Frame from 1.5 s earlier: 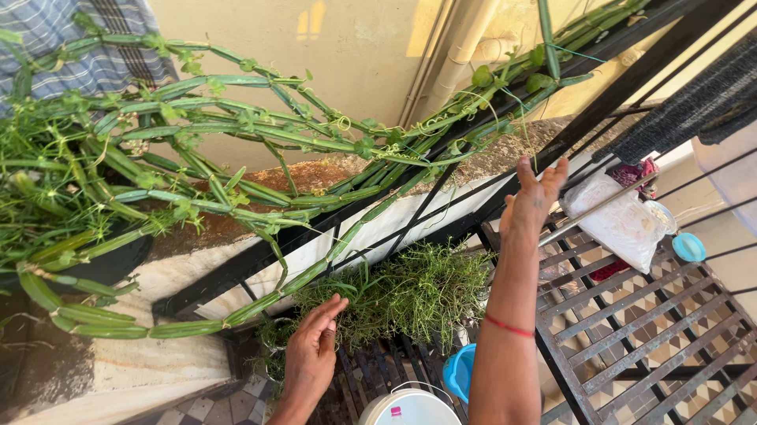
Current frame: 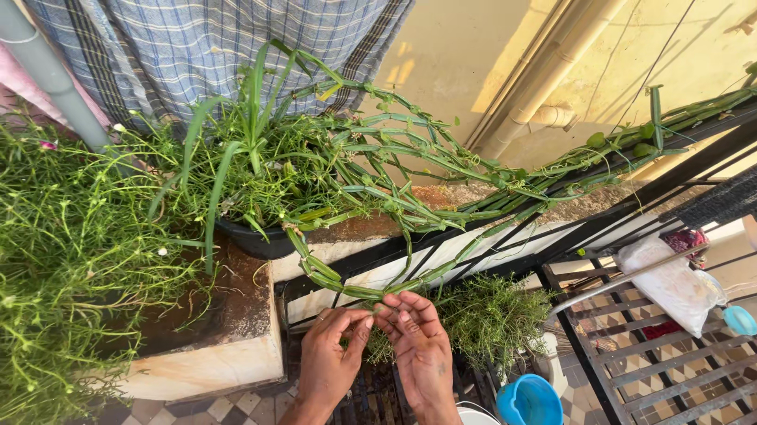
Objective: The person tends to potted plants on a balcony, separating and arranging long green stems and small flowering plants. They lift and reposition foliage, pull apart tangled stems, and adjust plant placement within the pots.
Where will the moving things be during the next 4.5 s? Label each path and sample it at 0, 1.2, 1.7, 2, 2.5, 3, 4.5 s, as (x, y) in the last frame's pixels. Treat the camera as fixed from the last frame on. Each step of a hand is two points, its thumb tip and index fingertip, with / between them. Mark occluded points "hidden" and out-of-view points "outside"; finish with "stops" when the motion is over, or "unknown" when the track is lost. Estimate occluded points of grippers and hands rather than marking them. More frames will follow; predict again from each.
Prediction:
long-leaved grass-like plant: (251, 139) (251, 139) (251, 139) (247, 158) (236, 160) (268, 90) (216, 69)
left hand: (372, 321)/(366, 312) (243, 292)/(233, 296) (231, 253)/(218, 240) (210, 229)/(211, 231) (139, 183)/(182, 170) outside/(18, 136) (245, 68)/(244, 88)
right hand: (406, 314)/(403, 297) (340, 243)/(337, 232) (262, 190)/(269, 155) (241, 196)/(248, 164) (231, 193)/(241, 187) (258, 123)/(264, 112) (290, 185)/(286, 160)

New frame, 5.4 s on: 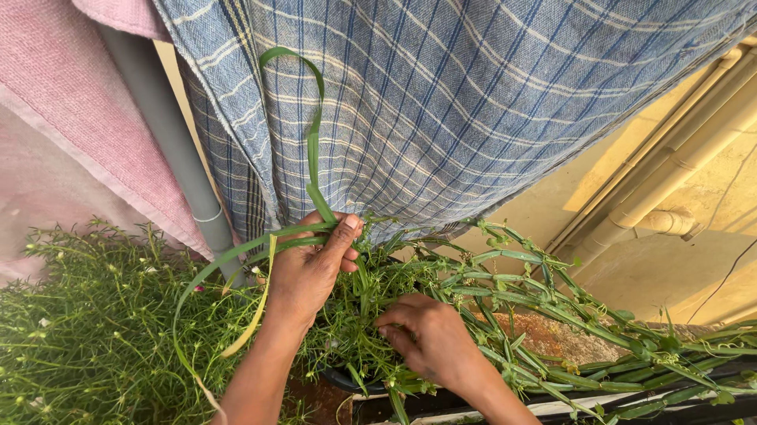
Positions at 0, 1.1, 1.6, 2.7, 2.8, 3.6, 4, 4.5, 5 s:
long-leaved grass-like plant: (328, 224) (367, 291) (391, 301) (378, 315) (373, 329) (383, 297) (395, 292) (408, 297) (398, 328)
left hand: (353, 223)/(356, 228) (344, 285)/(330, 314) (370, 318)/(364, 305) (363, 310)/(364, 302) (357, 317)/(359, 309) (339, 399)/(349, 372) (344, 389)/(335, 388) (347, 400)/(344, 381) (353, 408)/(353, 390)
right hand: (390, 333)/(382, 326) (397, 402)/(381, 373) (407, 353)/(400, 335) (381, 329)/(375, 314) (381, 338)/(376, 325) (381, 332)/(379, 324) (384, 331)/(382, 320) (400, 330)/(384, 315) (378, 321)/(377, 316)

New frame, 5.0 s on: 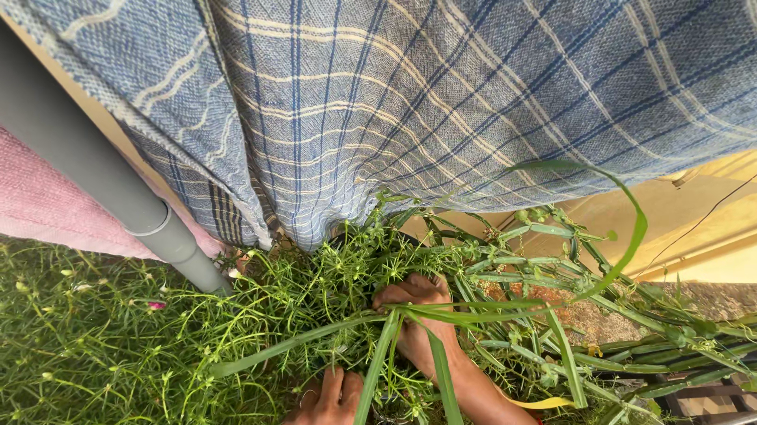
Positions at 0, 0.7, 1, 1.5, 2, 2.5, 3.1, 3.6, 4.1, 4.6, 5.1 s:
long-leaved grass-like plant: (400, 311) (404, 282) (400, 302) (409, 294) (451, 276) (414, 285) (430, 299) (438, 311) (439, 313) (400, 296) (442, 327)
left hand: (349, 391)/(348, 372) (345, 387)/(345, 372) (335, 390)/(343, 365) (340, 384)/(348, 348) (334, 385)/(342, 349) (354, 387)/(363, 357) (352, 377)/(343, 344) (340, 375)/(331, 349) (357, 375)/(344, 354) (365, 364)/(360, 340) (363, 354)/(357, 331)
right hand: (382, 312)/(381, 307) (389, 318)/(379, 289) (409, 372)/(406, 353) (382, 414)/(370, 394) (412, 323)/(401, 295) (370, 354)/(343, 329) (373, 346)/(354, 326) (376, 368)/(368, 345) (365, 378)/(370, 348) (307, 351)/(289, 297) (357, 351)/(347, 319)

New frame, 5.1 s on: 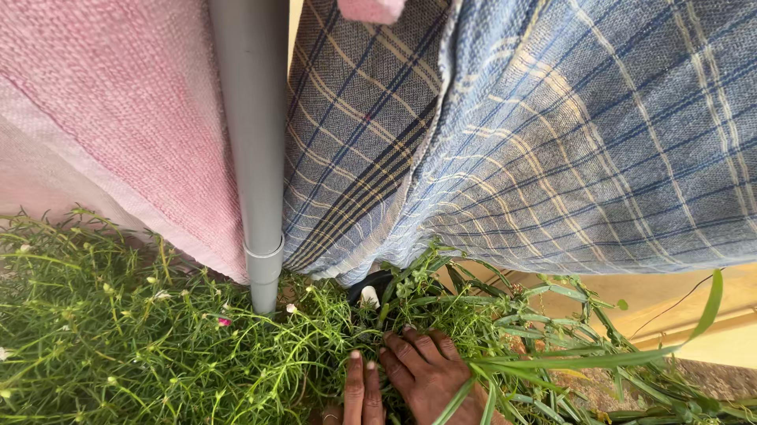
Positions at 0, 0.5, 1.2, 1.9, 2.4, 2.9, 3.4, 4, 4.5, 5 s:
long-leaved grass-like plant: (479, 366) (460, 356) (454, 352) (464, 349) (456, 343) (460, 348) (388, 268) (409, 256) (367, 262) (370, 279)
left hand: (374, 387)/(369, 363) (374, 385)/(370, 360) (376, 391)/(372, 366) (374, 390)/(370, 364) (365, 393)/(354, 367) (379, 415)/(372, 389) (436, 340)/(428, 286) (470, 331)/(461, 295) (419, 326)/(411, 305) (451, 312)/(443, 293)
right hand: (397, 384)/(388, 351) (380, 381)/(380, 360) (352, 397)/(332, 356) (384, 370)/(369, 329) (377, 368)/(363, 332) outside/(464, 410) (566, 421)/(557, 394) (404, 408)/(398, 372) (386, 420)/(392, 370) (489, 396)/(495, 359)

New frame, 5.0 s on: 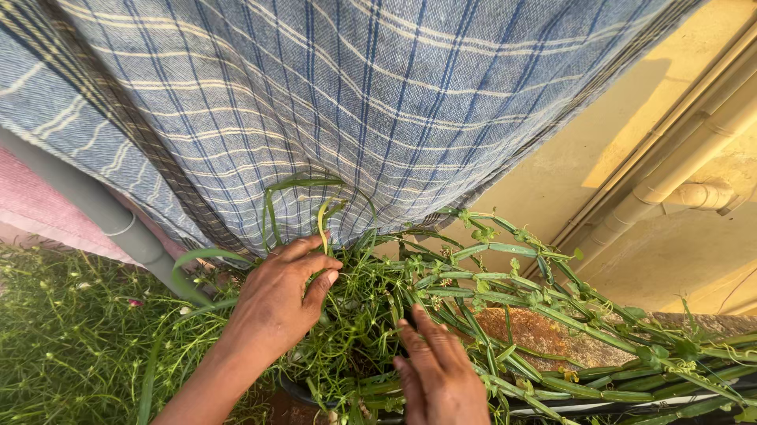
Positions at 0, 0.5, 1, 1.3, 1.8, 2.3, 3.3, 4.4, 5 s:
long-leaved grass-like plant: (266, 257) (290, 323) (256, 311) stops
left hand: (334, 279)/(337, 265) (273, 397)/(292, 354) outside outside (372, 260)/(380, 256) (358, 275)/(359, 262) (347, 278)/(344, 269) (338, 302)/(340, 293) (334, 305)/(344, 296)
right hand: (399, 362)/(403, 327) outside outside outside (427, 284)/(415, 274) (405, 288)/(391, 269) (387, 281)/(379, 276) (351, 243)/(354, 242) (386, 218)/(380, 215)

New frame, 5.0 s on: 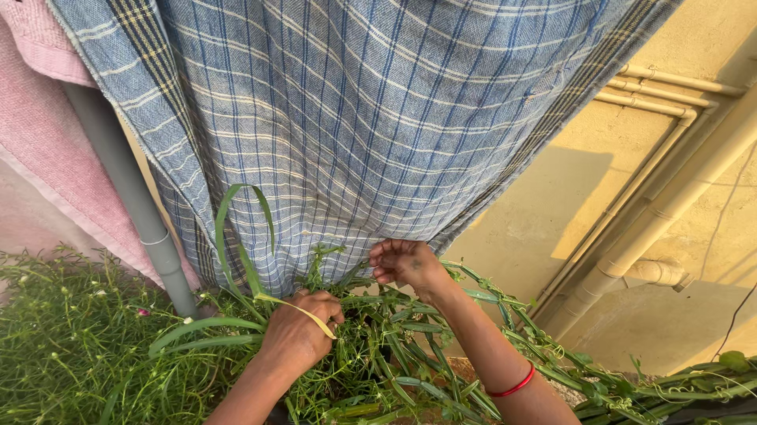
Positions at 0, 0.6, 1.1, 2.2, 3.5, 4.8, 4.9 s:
left hand: (327, 332)/(337, 325) (309, 339)/(323, 331) (306, 350)/(320, 339) (327, 350)/(332, 327) outside/(459, 423) outside outside
right hand: (378, 258)/(373, 255) (364, 273)/(355, 271) (333, 273)/(339, 276) (446, 344)/(431, 334) outside/(527, 400) outside outside

